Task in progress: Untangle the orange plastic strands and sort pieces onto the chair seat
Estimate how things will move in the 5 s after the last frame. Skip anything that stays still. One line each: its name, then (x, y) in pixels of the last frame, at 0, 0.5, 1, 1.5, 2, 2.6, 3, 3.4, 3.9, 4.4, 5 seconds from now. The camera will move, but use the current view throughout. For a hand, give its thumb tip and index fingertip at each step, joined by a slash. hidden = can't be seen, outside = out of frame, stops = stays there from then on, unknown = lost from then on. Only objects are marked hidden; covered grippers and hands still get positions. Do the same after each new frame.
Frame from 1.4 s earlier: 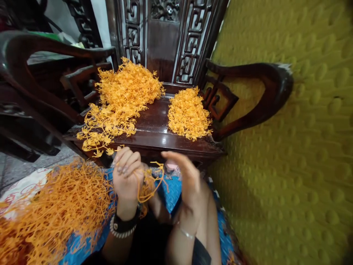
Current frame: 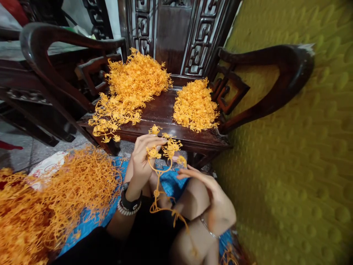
orange plastic branching strand: (161, 166) (177, 156) (190, 157) (175, 151) (185, 180) (182, 177) (183, 162) (181, 156) (184, 153) (177, 164) (160, 152)
left hand: (160, 147)/(167, 143) (165, 150)/(173, 148) (172, 174)/(173, 157) (170, 153)/(168, 162) (179, 171)/(177, 179) (137, 141)/(142, 156) (154, 144)/(160, 142) (172, 153)/(173, 145) (184, 159)/(182, 156) (189, 177)/(185, 179) (162, 140)/(168, 146)
right hand: (193, 225)/(178, 172) (191, 153)/(184, 159) (198, 153)/(191, 153) (182, 152)/(180, 167) (220, 179)/(212, 186) (210, 158)/(201, 173) (192, 158)/(194, 179) (188, 152)/(176, 149) (193, 149)/(177, 138) (190, 160)/(176, 150) (168, 154)/(163, 148)

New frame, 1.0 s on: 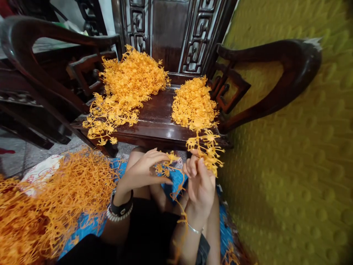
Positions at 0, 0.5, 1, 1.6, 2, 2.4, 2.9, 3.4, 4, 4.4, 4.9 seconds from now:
orange plastic branching strand: (190, 160) (174, 154) (186, 186) (182, 182) (183, 167) (181, 159) (184, 156) (177, 166) (158, 154) (155, 156) (161, 165)
left hand: (172, 177)/(173, 159) (169, 156)/(167, 165) (179, 177)/(177, 184) (133, 144)/(140, 160) (151, 148)/(159, 145) (171, 157)/(172, 147) (183, 161)/(181, 159) (189, 180)/(185, 182) (160, 141)/(167, 148) (161, 143)/(173, 140) (171, 155)/(173, 148)
right hand: (199, 156)/(192, 156) (181, 156)/(180, 170) (224, 185)/(215, 193) (213, 162)/(202, 178) (193, 162)/(195, 183) (188, 155)/(175, 152) (193, 151)/(176, 139) (190, 162)/(175, 152) (167, 157)/(161, 150) (162, 158)/(160, 154) (198, 155)/(208, 154)

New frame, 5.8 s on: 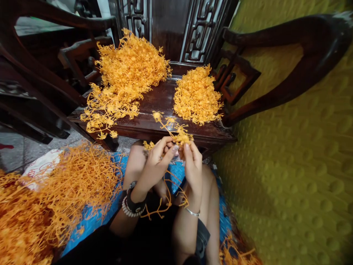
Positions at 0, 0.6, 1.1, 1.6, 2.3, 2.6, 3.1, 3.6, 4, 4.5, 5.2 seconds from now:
orange plastic branching strand: (172, 147) (170, 154) (150, 162) (162, 156) (165, 151) (166, 149) (179, 165) (173, 173) (158, 157) (151, 144) (154, 141)
small orange plastic flower tuft: hidden (191, 150) (198, 155) (197, 157) (182, 154) (188, 156) (198, 160) (195, 168) (216, 159) (221, 95) hidden
left hand: (178, 147)/(178, 144) (176, 147)/(177, 148) (160, 149)/(153, 159) (169, 145)/(170, 150) (176, 151)/(174, 155) unknown
right hand: (184, 144)/(178, 152) (197, 142)/(188, 158) (203, 147)/(199, 162) (199, 150)/(199, 148) (188, 146)/(175, 155) (176, 145)/(174, 160) (203, 150)/(193, 167) (201, 154)/(191, 176) (224, 150)/(206, 167) (216, 93)/(214, 95) (165, 133)/(167, 110)

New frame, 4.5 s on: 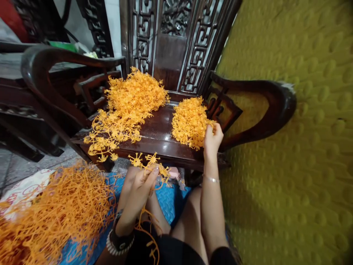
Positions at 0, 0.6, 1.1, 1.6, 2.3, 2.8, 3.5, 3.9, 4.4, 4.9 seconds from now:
orange plastic branching strand: (150, 169) (153, 167) (171, 196) (163, 205) (145, 207) (130, 203) (138, 204) (135, 192) (135, 205) (163, 182)
left hand: (157, 169)/(159, 172) (163, 169)/(161, 180) (179, 208)/(170, 228) (167, 209)/(158, 240) (141, 223)/(143, 233) (136, 202)/(139, 208) (125, 164)/(121, 195) (119, 158)/(114, 182) (117, 153)/(124, 174) (153, 162)/(148, 144)
right hand: (207, 124)/(206, 125) (165, 162)/(167, 140) (188, 175)/(194, 199) (182, 171)/(176, 163) (152, 167)/(152, 189) (200, 110)/(201, 113) (154, 137)/(153, 130) (170, 132)/(170, 132) (155, 201)/(152, 183) (185, 179)/(179, 174)

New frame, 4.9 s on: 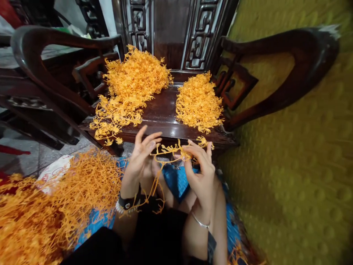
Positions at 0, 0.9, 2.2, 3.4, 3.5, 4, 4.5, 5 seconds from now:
orange plastic branching strand: (165, 160) (179, 168) (171, 158) (142, 171) (149, 171) (178, 172) (179, 179) (185, 194)
small orange plastic flower tuft: hidden hidden hidden (281, 196) (241, 173) (193, 168) (201, 175) (210, 181)
left hand: (154, 142)/(149, 125) (180, 160)/(182, 163) (178, 156)/(182, 155) (128, 172)/(126, 194) unknown
right hand: (189, 158)/(181, 152) (189, 157)/(215, 142) (199, 155)/(193, 153) (291, 198)/(301, 182) (241, 178)/(250, 160) (204, 173)/(190, 176) (194, 160)/(190, 188) (216, 161)/(199, 182)

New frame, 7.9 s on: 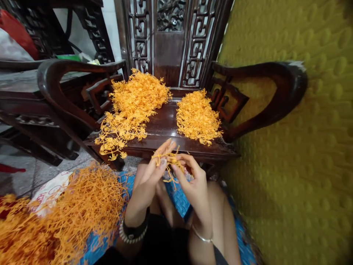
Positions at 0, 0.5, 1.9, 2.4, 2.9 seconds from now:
orange plastic branching strand: (168, 162) (184, 171) (113, 194) hidden hidden
left hand: (165, 159)/(170, 142) (175, 170)/(175, 157) (96, 175)/(107, 185) unknown
right hand: (173, 168)/(174, 158) (191, 162)/(186, 169) (269, 178)/(247, 180) (204, 126)/(218, 120) (195, 163)/(194, 163)

